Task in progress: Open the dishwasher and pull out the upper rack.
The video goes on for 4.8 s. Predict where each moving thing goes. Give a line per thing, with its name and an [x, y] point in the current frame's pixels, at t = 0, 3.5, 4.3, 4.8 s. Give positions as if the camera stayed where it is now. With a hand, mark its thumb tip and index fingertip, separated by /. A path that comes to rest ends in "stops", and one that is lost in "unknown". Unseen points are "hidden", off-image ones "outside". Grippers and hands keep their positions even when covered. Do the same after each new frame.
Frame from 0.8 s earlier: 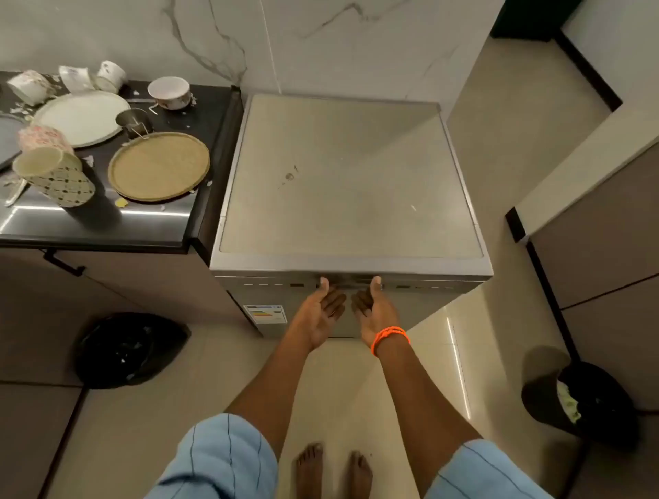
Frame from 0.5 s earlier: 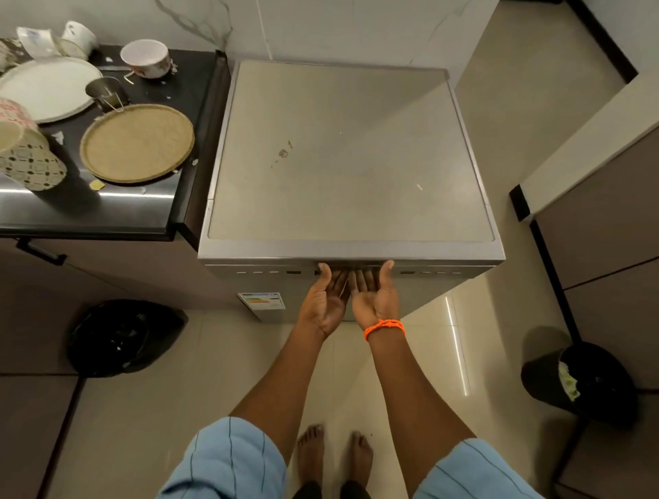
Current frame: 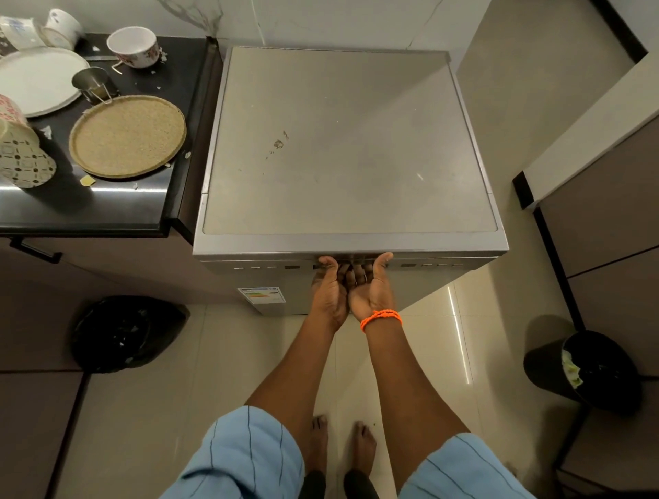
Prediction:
dishwasher door: [348, 283] [336, 377] stops
left hand: [332, 257]/[341, 262] outside/[326, 494] [316, 409]/[311, 415] [315, 276]/[321, 290]
right hand: [385, 252]/[360, 255] [351, 490]/[355, 488] [350, 426]/[347, 428] [360, 291]/[356, 305]

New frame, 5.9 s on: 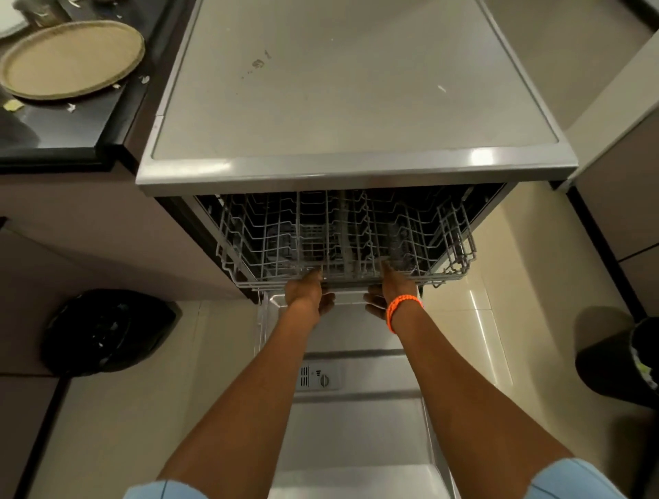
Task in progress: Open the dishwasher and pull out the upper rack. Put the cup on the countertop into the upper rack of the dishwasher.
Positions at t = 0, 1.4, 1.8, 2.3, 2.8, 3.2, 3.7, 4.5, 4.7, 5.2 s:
upper wire dishwasher rack: [345, 239] [350, 312] [354, 330] [355, 345] [356, 356] [355, 362] [309, 383] stops
left hand: [319, 274]/[324, 281] [318, 411]/[325, 419] [326, 449]/[336, 459] [322, 469]/[332, 477] [322, 487]/[331, 495] [328, 496]/outside [283, 437]/[289, 468] unknown
right hand: [384, 269]/[375, 281] [401, 415]/[385, 426] [412, 450]/[394, 463] [409, 472]/[393, 482] [408, 489]/outside [407, 494]/outside [355, 459]/outside unknown

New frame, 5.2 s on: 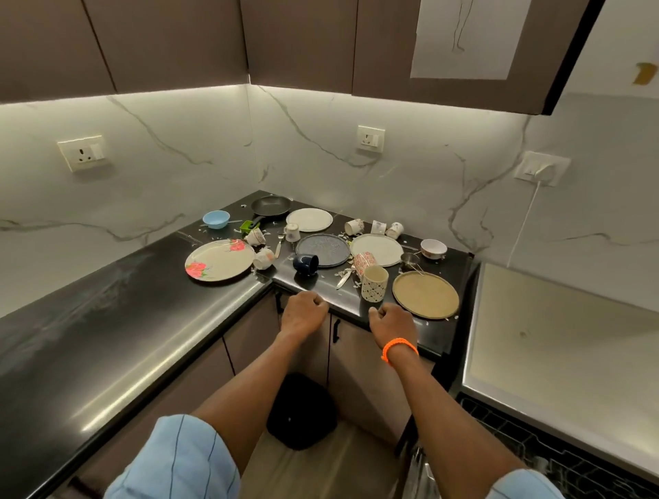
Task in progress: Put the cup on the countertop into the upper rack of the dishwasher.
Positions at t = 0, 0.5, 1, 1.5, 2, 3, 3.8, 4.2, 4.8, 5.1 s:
cream mug with dark lattice pattern: [374, 284] [374, 284] [375, 283] [376, 283] [401, 278] [508, 390] outside outside outside outside
mug with red flower pattern: [364, 263] [364, 263] [367, 264] [375, 264] [381, 255] [494, 347] [488, 479] outside outside outside
left hand: [323, 304]/[326, 311] [345, 262]/[344, 268] [368, 251]/[356, 265] [387, 259]/[371, 265] [386, 239]/[381, 253] [497, 338]/[492, 347] [509, 493]/[493, 473] outside outside outside
right hand: [373, 310]/[377, 325] [371, 280]/[383, 276] [360, 283]/[383, 275] [362, 283]/[381, 274] [391, 267]/[404, 272] [501, 375]/[511, 385] outside outside outside outside

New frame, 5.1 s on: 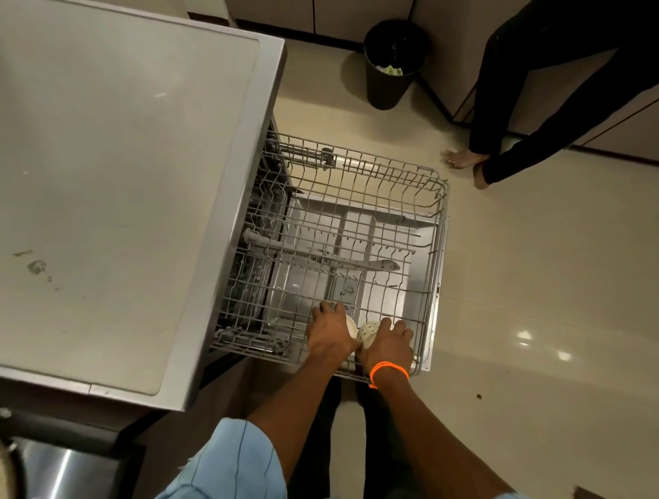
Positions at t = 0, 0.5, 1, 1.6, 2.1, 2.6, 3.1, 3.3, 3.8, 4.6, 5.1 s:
cream mug with dark lattice pattern: [373, 336] [377, 335] [377, 339] [374, 338] [380, 351] stops
mug with red flower pattern: [344, 328] [341, 329] [340, 330] [340, 330] [335, 343] stops
left hand: [361, 344]/[339, 308] [360, 345]/[335, 314] [355, 349]/[334, 314] [356, 343]/[336, 312] [333, 300]/[323, 284] [243, 346]/[244, 325] outside outside outside outside outside
right hand: [357, 346]/[385, 324] [357, 346]/[391, 326] [364, 359]/[388, 328] [361, 354]/[385, 321] [352, 304]/[366, 280] [278, 329]/[279, 292] outside outside outside outside outside

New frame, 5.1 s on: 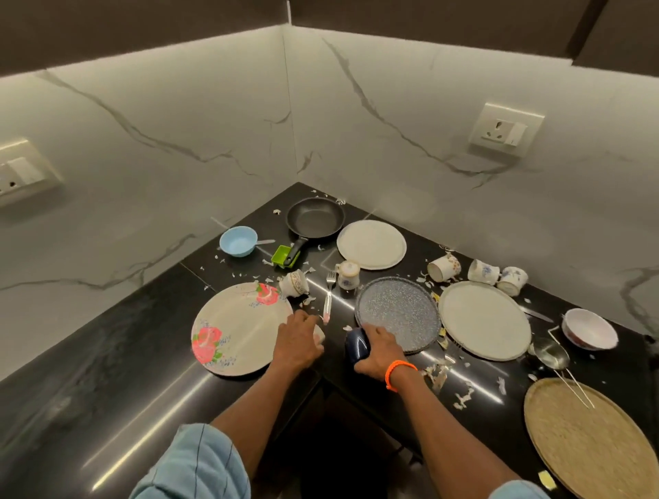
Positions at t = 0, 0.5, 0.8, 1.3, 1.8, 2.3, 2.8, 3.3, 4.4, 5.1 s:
dark blue mug: [357, 345] [343, 341] [359, 350] [472, 426] outside outside outside outside outside outside
white cup with orange floral print: [316, 334] [313, 337] [323, 330] [425, 357] outside outside outside outside outside outside
left hand: [323, 345]/[318, 319] [317, 351]/[309, 313] [331, 349]/[319, 314] [432, 376]/[430, 341] outside outside outside outside outside outside
right hand: [356, 369]/[363, 327] [325, 350]/[349, 332] [341, 354]/[367, 340] [447, 427]/[481, 413] outside outside outside outside outside outside

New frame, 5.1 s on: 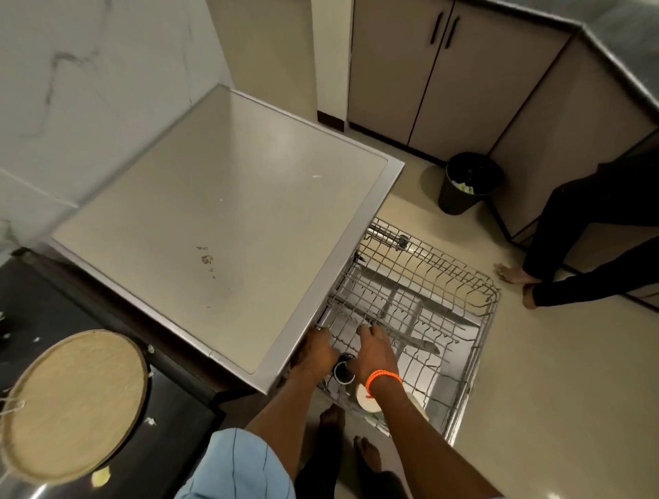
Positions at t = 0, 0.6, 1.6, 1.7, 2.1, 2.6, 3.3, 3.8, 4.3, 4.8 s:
white cup with orange floral print: [320, 369] [316, 396] hidden hidden hidden hidden hidden hidden hidden hidden
left hand: [336, 351]/[332, 341] [312, 366]/[311, 366] outside outside outside outside outside outside outside outside
right hand: [351, 363]/[358, 335] [322, 378]/[327, 339] outside outside outside outside outside outside outside outside

